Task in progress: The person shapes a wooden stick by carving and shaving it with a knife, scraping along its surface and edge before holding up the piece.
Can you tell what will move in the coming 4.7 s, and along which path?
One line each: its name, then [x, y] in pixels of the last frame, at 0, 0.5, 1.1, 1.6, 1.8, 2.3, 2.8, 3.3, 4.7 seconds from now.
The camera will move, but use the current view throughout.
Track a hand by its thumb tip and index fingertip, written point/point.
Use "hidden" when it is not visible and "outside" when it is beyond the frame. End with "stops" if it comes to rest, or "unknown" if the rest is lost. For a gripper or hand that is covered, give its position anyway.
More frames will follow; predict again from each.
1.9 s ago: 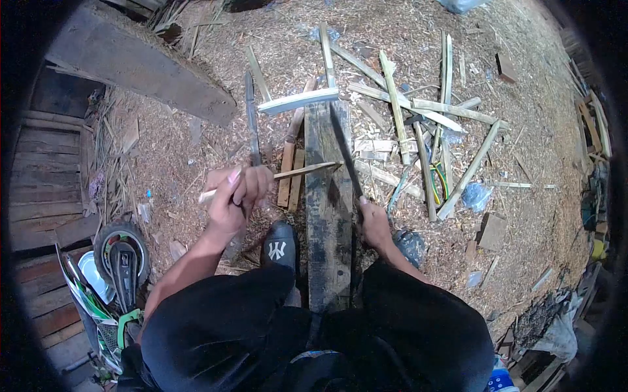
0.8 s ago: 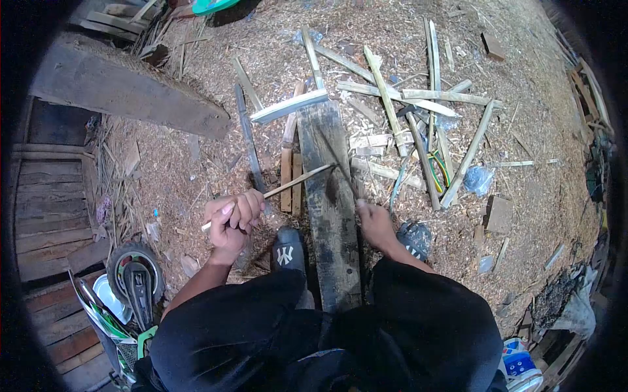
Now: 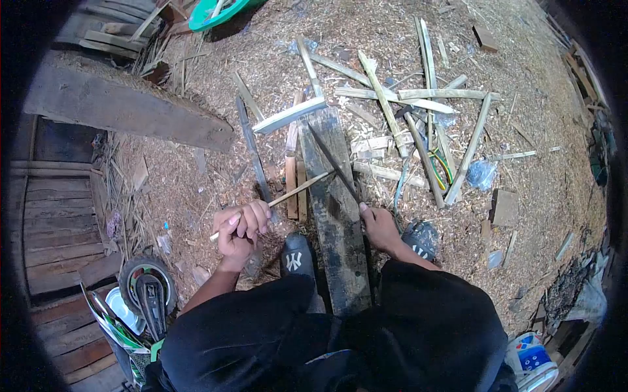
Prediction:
long dark-bladed knife: [343, 178] [357, 170] [343, 176] [359, 168] [343, 177] [352, 173] [351, 179] stops

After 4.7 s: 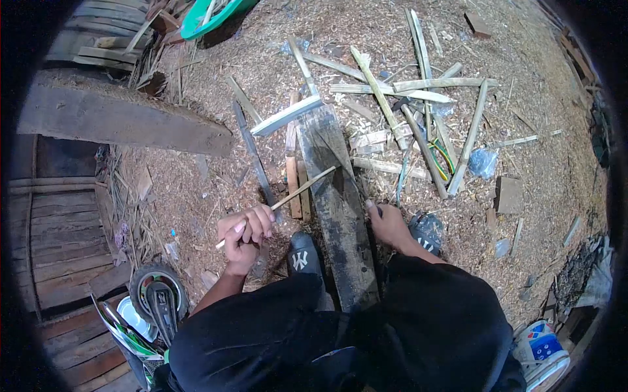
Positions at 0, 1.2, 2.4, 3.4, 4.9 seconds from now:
flat carved wooden stick: [277, 205] [269, 197] [266, 189] stops
long dark-bladed knife: [351, 176] [349, 178] [361, 164] [344, 170] [341, 171]
left hand: [240, 224]/[247, 243] [218, 206]/[236, 230] [207, 190]/[227, 182] [214, 184]/[230, 210] [210, 197]/[226, 216]

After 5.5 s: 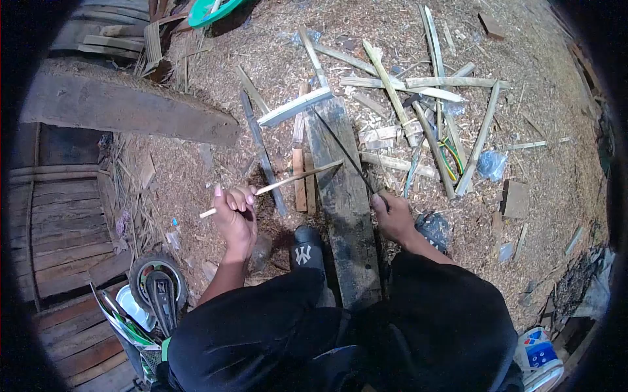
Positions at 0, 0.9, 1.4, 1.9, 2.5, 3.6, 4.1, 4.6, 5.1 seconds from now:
flat carved wooden stick: [272, 186] [269, 188] [273, 197] [282, 202] [272, 190] [273, 194] stops
left hand: [213, 188]/[231, 208] [213, 188]/[231, 207] [231, 207]/[239, 227] [255, 225]/[254, 239] [220, 190]/[231, 213] [228, 204]/[251, 212] [239, 206]/[264, 225] [234, 205]/[257, 224] [229, 205]/[253, 222]
right hand: [372, 197]/[378, 205] [374, 197]/[381, 208] [375, 195]/[382, 212] [384, 190]/[384, 206] [376, 207]/[373, 177] [370, 198]/[365, 172] [364, 191]/[357, 164] [372, 194]/[366, 166] [371, 206]/[361, 177]

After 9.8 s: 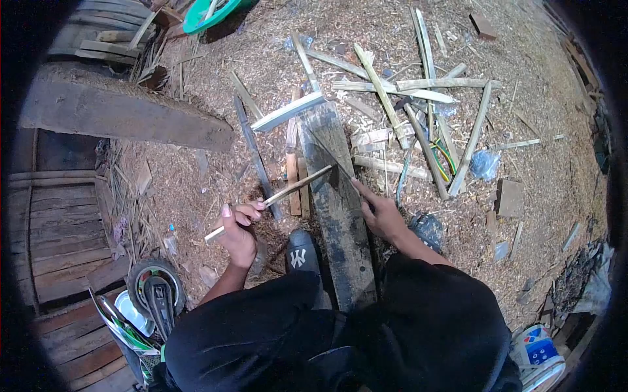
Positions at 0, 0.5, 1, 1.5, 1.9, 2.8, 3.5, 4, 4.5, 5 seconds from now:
flat carved wooden stick: [269, 201] [271, 200] [270, 201] [264, 196] [267, 190] [273, 200] [273, 213] stops
long dark-bladed knife: [346, 174] [348, 166] [348, 168] [352, 172] [365, 166] [353, 170] [349, 169] [346, 176] [350, 179] [348, 172]
left hand: [222, 209]/[241, 225] [223, 210]/[242, 226] [223, 209]/[242, 225] [222, 210]/[234, 193] [223, 195]/[219, 191] [211, 225]/[234, 240] [235, 251]/[247, 257] [234, 249]/[247, 257] [235, 248]/[247, 256] [240, 252]/[254, 256]
right hand: [364, 206]/[356, 179] [365, 202]/[360, 174] [365, 203]/[361, 177] [368, 201]/[367, 181] [379, 196]/[378, 182] [373, 201]/[370, 193] [371, 205]/[359, 179] [369, 206]/[358, 181] [368, 210]/[358, 185] [370, 201]/[359, 177]

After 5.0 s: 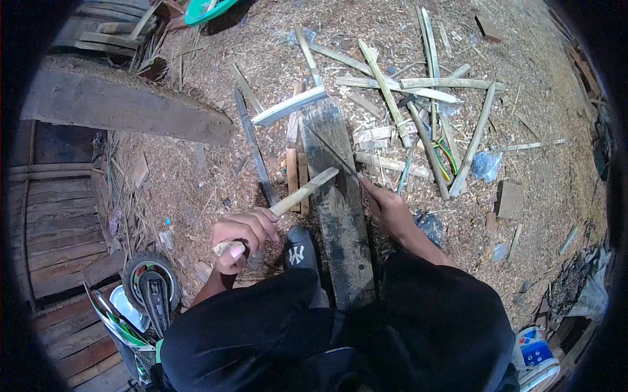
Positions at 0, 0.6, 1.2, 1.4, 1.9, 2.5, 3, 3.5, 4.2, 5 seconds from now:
left hand: [241, 250]/[254, 254] [255, 266]/[262, 261] [254, 264]/[260, 258] [210, 244]/[245, 236] [200, 239]/[243, 244] [204, 236]/[243, 244] [207, 239]/[244, 245] [205, 237]/[242, 244] [206, 234]/[246, 242] [199, 228]/[240, 237]

